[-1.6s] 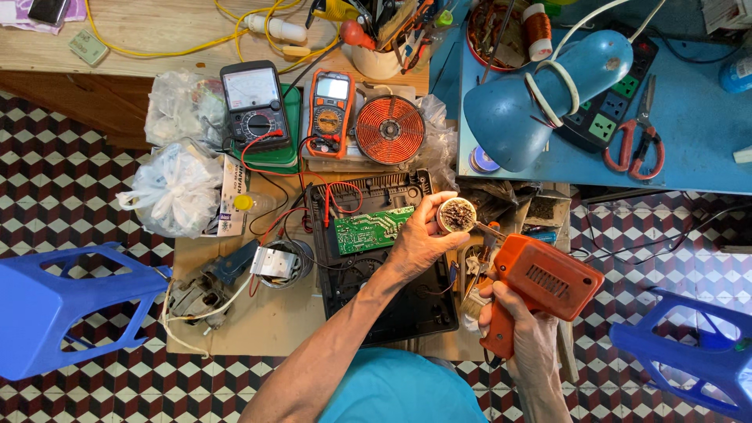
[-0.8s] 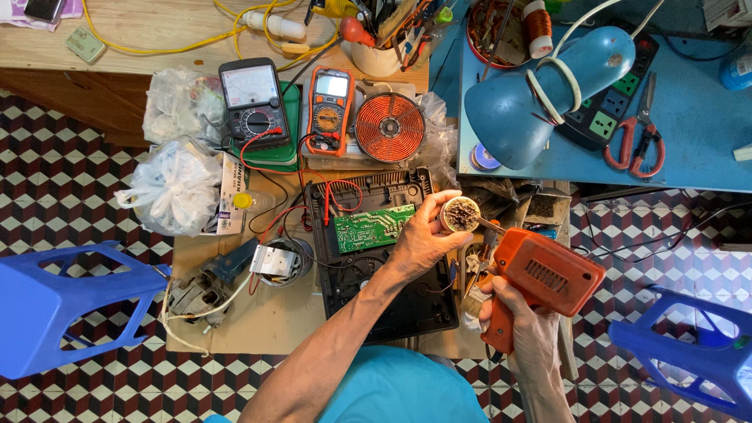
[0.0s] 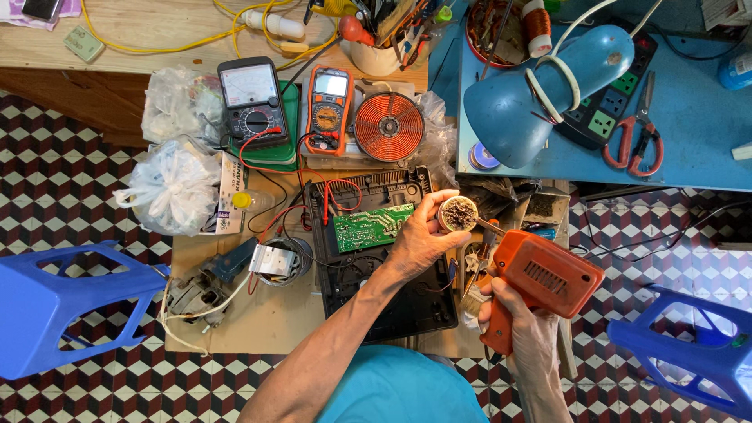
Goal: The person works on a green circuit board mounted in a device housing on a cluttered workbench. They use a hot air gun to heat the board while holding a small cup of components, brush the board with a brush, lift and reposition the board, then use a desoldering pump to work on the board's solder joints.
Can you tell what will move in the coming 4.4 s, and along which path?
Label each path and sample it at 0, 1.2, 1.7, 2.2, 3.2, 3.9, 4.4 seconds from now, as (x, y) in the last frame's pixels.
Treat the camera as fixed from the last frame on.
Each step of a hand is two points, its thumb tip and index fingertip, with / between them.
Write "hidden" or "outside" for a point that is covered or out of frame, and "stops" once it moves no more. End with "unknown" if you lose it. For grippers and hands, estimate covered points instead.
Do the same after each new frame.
orange soldering gun: (544, 278) (540, 282) (533, 278) (532, 250) (520, 243) (526, 255) (527, 256)
small round white cup with brown contents: (458, 214) (453, 210) (449, 210) (449, 192) stops
left hand: (467, 236)/(457, 195) (463, 231)/(451, 191) (460, 230)/(448, 190) (457, 212)/(448, 176) stops
right hand: (500, 282)/(500, 270) (496, 285)/(496, 275) (491, 282)/(491, 272) (493, 252)/(490, 244) (485, 249)/(483, 251) (489, 258)/(485, 249) (491, 260)/(486, 253)

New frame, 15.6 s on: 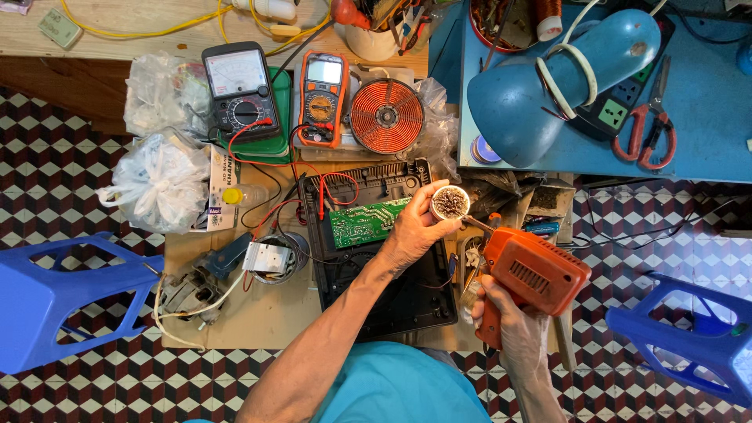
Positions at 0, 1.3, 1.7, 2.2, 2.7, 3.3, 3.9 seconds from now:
orange soldering gun: (531, 276) (526, 280) (524, 280) (529, 272) (543, 291) (638, 319) (615, 320)
small round white cup with brown contents: (450, 203) (448, 206) (448, 209) (447, 212) (454, 215) (536, 161) (537, 154)
left hand: (457, 223)/(447, 182) (455, 227)/(446, 185) (455, 229)/(446, 187) (455, 231)/(448, 191) (463, 235)/(455, 194) (539, 177)/(528, 143) (449, 310)/(452, 301)
right hand: (488, 280)/(487, 271) (483, 286)/(484, 279) (482, 283)/(482, 274) (485, 278)/(485, 266) (498, 287)/(496, 277) (588, 299)/(586, 293) (565, 304)/(570, 296)

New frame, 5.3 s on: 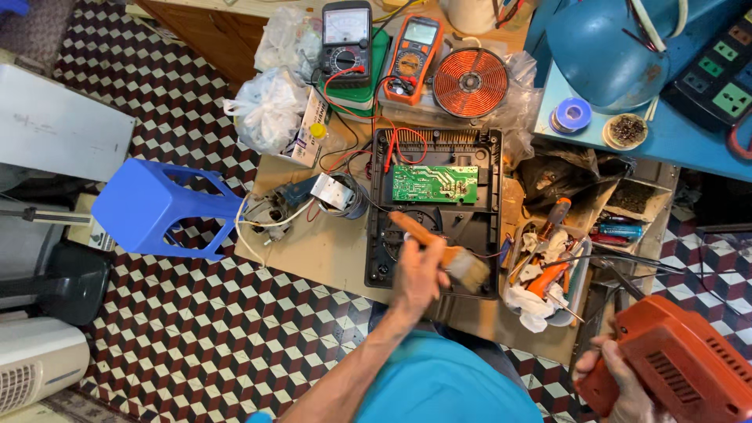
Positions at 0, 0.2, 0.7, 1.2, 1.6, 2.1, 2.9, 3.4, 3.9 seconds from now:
orange soldering gun: (676, 364) (606, 350) (518, 311) (500, 255) (498, 248) (490, 244) (487, 240) stops
paintbrush with orange handle: (443, 253) (361, 253) (380, 187) (401, 178) stops
left hand: (442, 245)/(438, 251) (355, 242)/(362, 246) (390, 190)/(393, 183) (413, 178)/(414, 175) (415, 180)/(416, 178) stops
right hand: (607, 343)/(606, 341) (546, 337)/(554, 319) (476, 302)/(479, 301) (469, 254)/(468, 259) (467, 247)/(467, 253) (461, 246)/(464, 247) (457, 241)/(460, 243) stops

